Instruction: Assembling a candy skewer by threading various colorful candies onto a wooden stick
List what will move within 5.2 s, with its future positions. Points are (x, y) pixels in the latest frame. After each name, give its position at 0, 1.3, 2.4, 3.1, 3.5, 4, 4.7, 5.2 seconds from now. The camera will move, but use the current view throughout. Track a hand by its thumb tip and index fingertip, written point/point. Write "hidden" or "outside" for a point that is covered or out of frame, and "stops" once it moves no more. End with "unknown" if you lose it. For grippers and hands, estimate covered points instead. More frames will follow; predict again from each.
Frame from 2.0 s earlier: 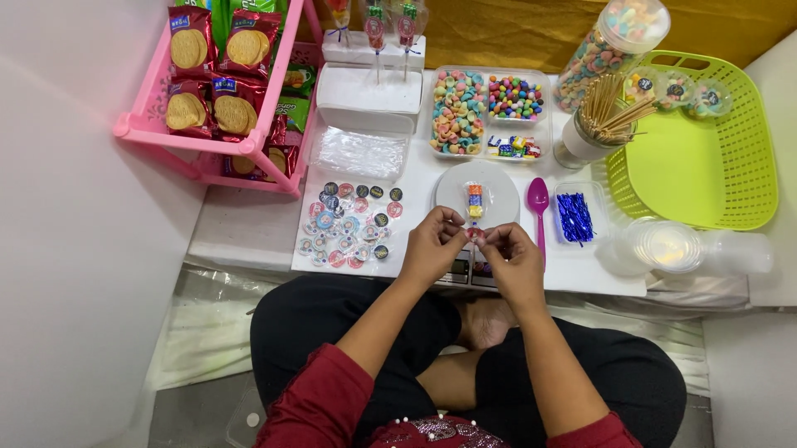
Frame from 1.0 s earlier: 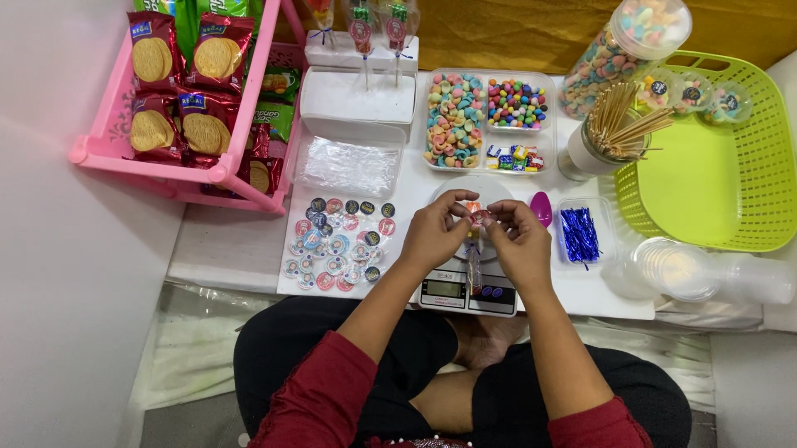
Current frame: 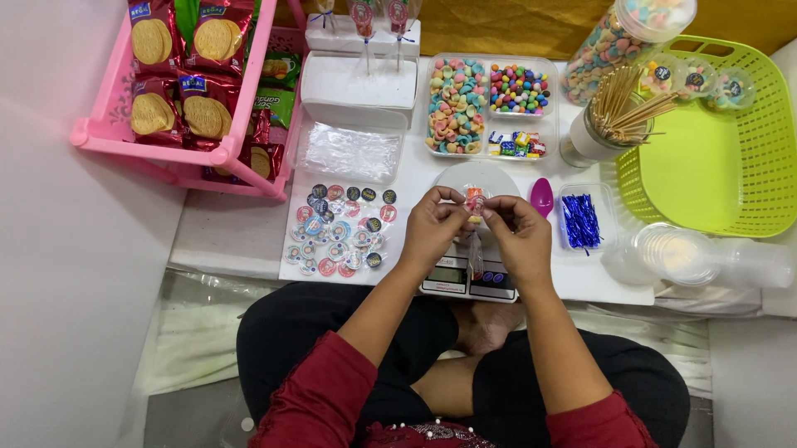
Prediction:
wrapped orange and yellow candy skewer: (473, 220) (473, 220) (473, 220) (473, 220) (473, 220) (470, 233) (484, 255) (493, 272)
round pink sticker: (474, 208) (474, 211) (474, 209) (472, 211) (472, 211) (472, 221) (485, 237) (495, 251)
left hand: (470, 210)/(462, 203) (463, 214)/(465, 205) (461, 214)/(467, 199) (454, 209)/(455, 187) (459, 220)/(457, 206) (458, 219)/(452, 218) (486, 240)/(470, 215) (496, 254)/(482, 218)
right hand: (485, 211)/(486, 202) (481, 214)/(481, 203) (488, 214)/(483, 201) (487, 208)/(494, 191) (473, 217)/(487, 195) (474, 225)/(495, 201) (497, 238)/(534, 195) (507, 239)/(555, 198)

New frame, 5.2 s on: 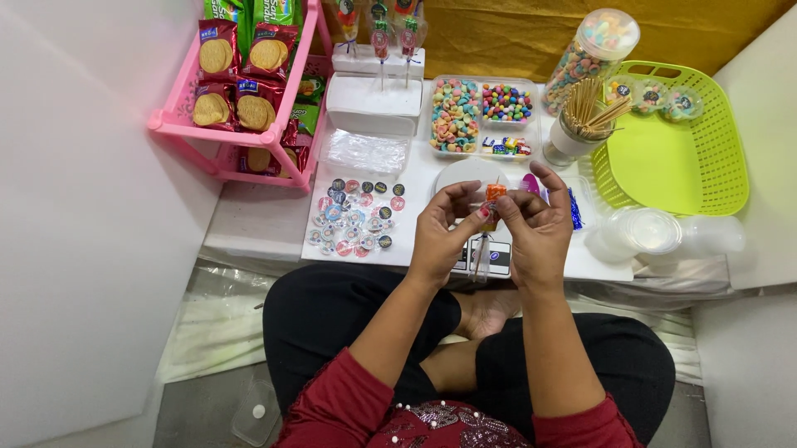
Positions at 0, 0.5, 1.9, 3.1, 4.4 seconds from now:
wrapped orange and yellow candy skewer: (489, 219) (489, 225) (483, 225) (508, 200) (511, 196)
round pink sticker: (491, 210) (491, 218) (486, 217) (515, 191) (517, 186)
left hand: (491, 209)/(479, 184) (499, 217)/(489, 200) (493, 219)/(484, 205) (479, 247)/(479, 243) (480, 246)/(479, 240)
right hand: (500, 196)/(537, 165) (515, 192)/(511, 191) (484, 212)/(501, 170) (524, 182)/(556, 151) (526, 176)/(562, 149)

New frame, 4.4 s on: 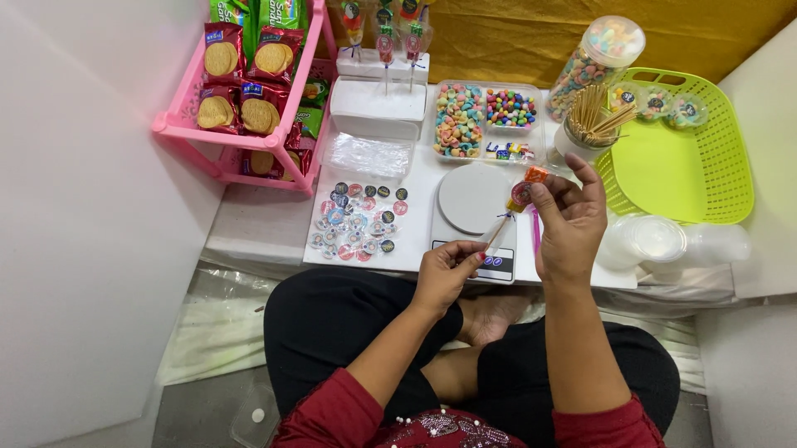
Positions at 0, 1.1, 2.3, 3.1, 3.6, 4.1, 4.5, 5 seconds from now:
wrapped orange and yellow candy skewer: (517, 203) (450, 170) (418, 142) (346, 55) (346, 54) (351, 55) (352, 57) (350, 64)
round pink sticker: (523, 193) (451, 158) (417, 134) (345, 46) (344, 46) (349, 46) (350, 48) (348, 56)
left hand: (485, 253)/(483, 246) (449, 230)/(449, 226) (425, 159)/(421, 160) (347, 78)/(349, 74) (348, 77)/(350, 76) (351, 79)/(354, 77) (351, 82)/(352, 81) (351, 87)/(350, 85)
right hand: (533, 184)/(570, 157) (446, 216)/(448, 210) (460, 204)/(464, 185) (467, 211)/(463, 199) stops

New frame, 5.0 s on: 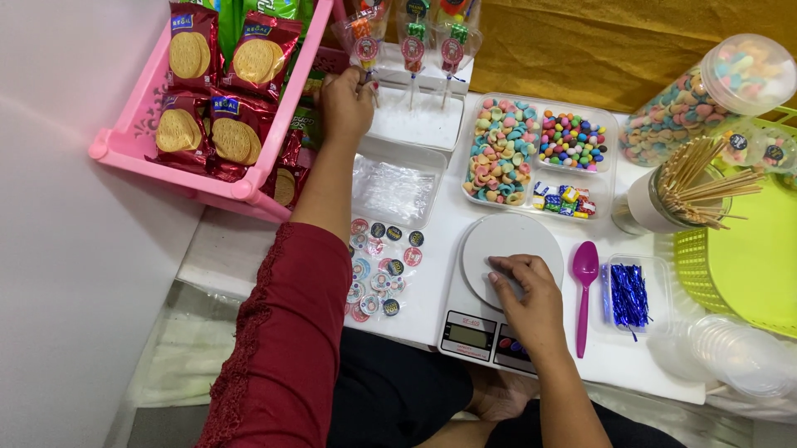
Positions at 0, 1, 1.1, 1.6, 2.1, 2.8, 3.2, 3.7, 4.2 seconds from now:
bare wooden skewer: hidden hidden hidden hidden hidden hidden (727, 185) outside (557, 274)
left hand: (368, 86)/(367, 84) (373, 97)/(367, 72) (376, 99)/(365, 72) (375, 106)/(354, 75) (502, 269)/(505, 251) (500, 296)/(504, 275) (493, 300)/(499, 279) (509, 306)/(518, 289) (487, 266)/(491, 258)
right hand: (493, 275)/(491, 258) (494, 276)/(491, 258) (493, 277)/(491, 258) (495, 277)/(493, 258) (500, 275)/(497, 259) (692, 210)/(700, 203) (719, 197)/(725, 200) outside (630, 287)/(625, 286)

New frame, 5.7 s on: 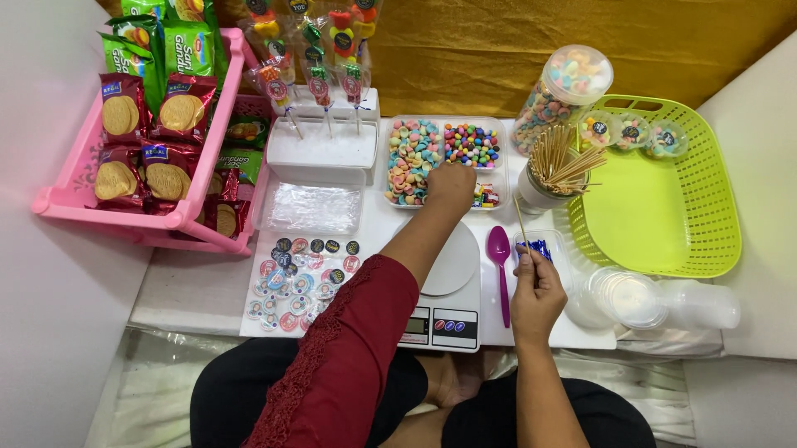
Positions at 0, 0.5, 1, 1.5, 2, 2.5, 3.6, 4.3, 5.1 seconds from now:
bare wooden skewer: (524, 240) (500, 245) (398, 317) (394, 419) (442, 267) (434, 266) (445, 268) (433, 272) (434, 275)
small blue wrapped candy: hidden (463, 205) (446, 245) (439, 260) (422, 240) (441, 255) (418, 234) (420, 233) (414, 244)
left hand: (459, 184)/(461, 185) (461, 209)/(456, 206) (443, 249)/(442, 244) (434, 261)/(430, 259) (416, 239)/(421, 233) (433, 250)/(444, 245) (410, 230)/(416, 224) (415, 228)/(413, 218) (407, 234)/(423, 231)
right hand: (528, 255)/(521, 247) (504, 266)/(499, 253) (395, 333)/(397, 314) outside/(396, 422) (453, 288)/(447, 309) (439, 282)/(432, 308) (452, 292)/(438, 301) (442, 295)/(428, 303) (444, 298)/(430, 307)

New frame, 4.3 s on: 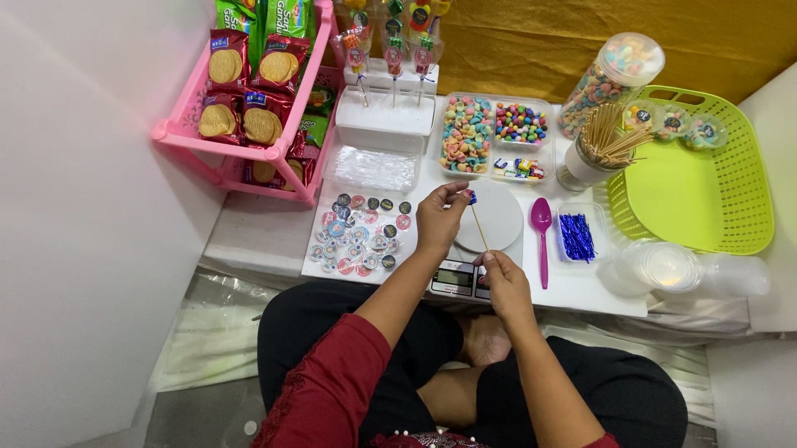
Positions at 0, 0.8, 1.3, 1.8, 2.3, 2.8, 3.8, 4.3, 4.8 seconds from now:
bare wooden skewer: (481, 233) (481, 237) (478, 237) (482, 238) (490, 239) (494, 236) (492, 233) (497, 235) (500, 235)
small blue wrapped candy: (471, 198) (465, 206) (466, 205) (477, 209) (490, 219) (497, 224) stops
left hand: (467, 193)/(465, 185) (459, 196)/(474, 195) (467, 202)/(476, 194) (480, 208)/(455, 184) (493, 218)/(464, 194) (499, 222)/(472, 199) (505, 218)/(500, 217) (497, 213)/(498, 219) (486, 229)/(488, 231)
right hand: (487, 254)/(473, 262) (488, 258)/(474, 266) (486, 260)/(472, 269) (487, 258)/(473, 267) (491, 255)/(477, 264) (493, 252)/(481, 260) (494, 248)/(481, 256) (498, 249)/(485, 256) (502, 250)/(488, 256)

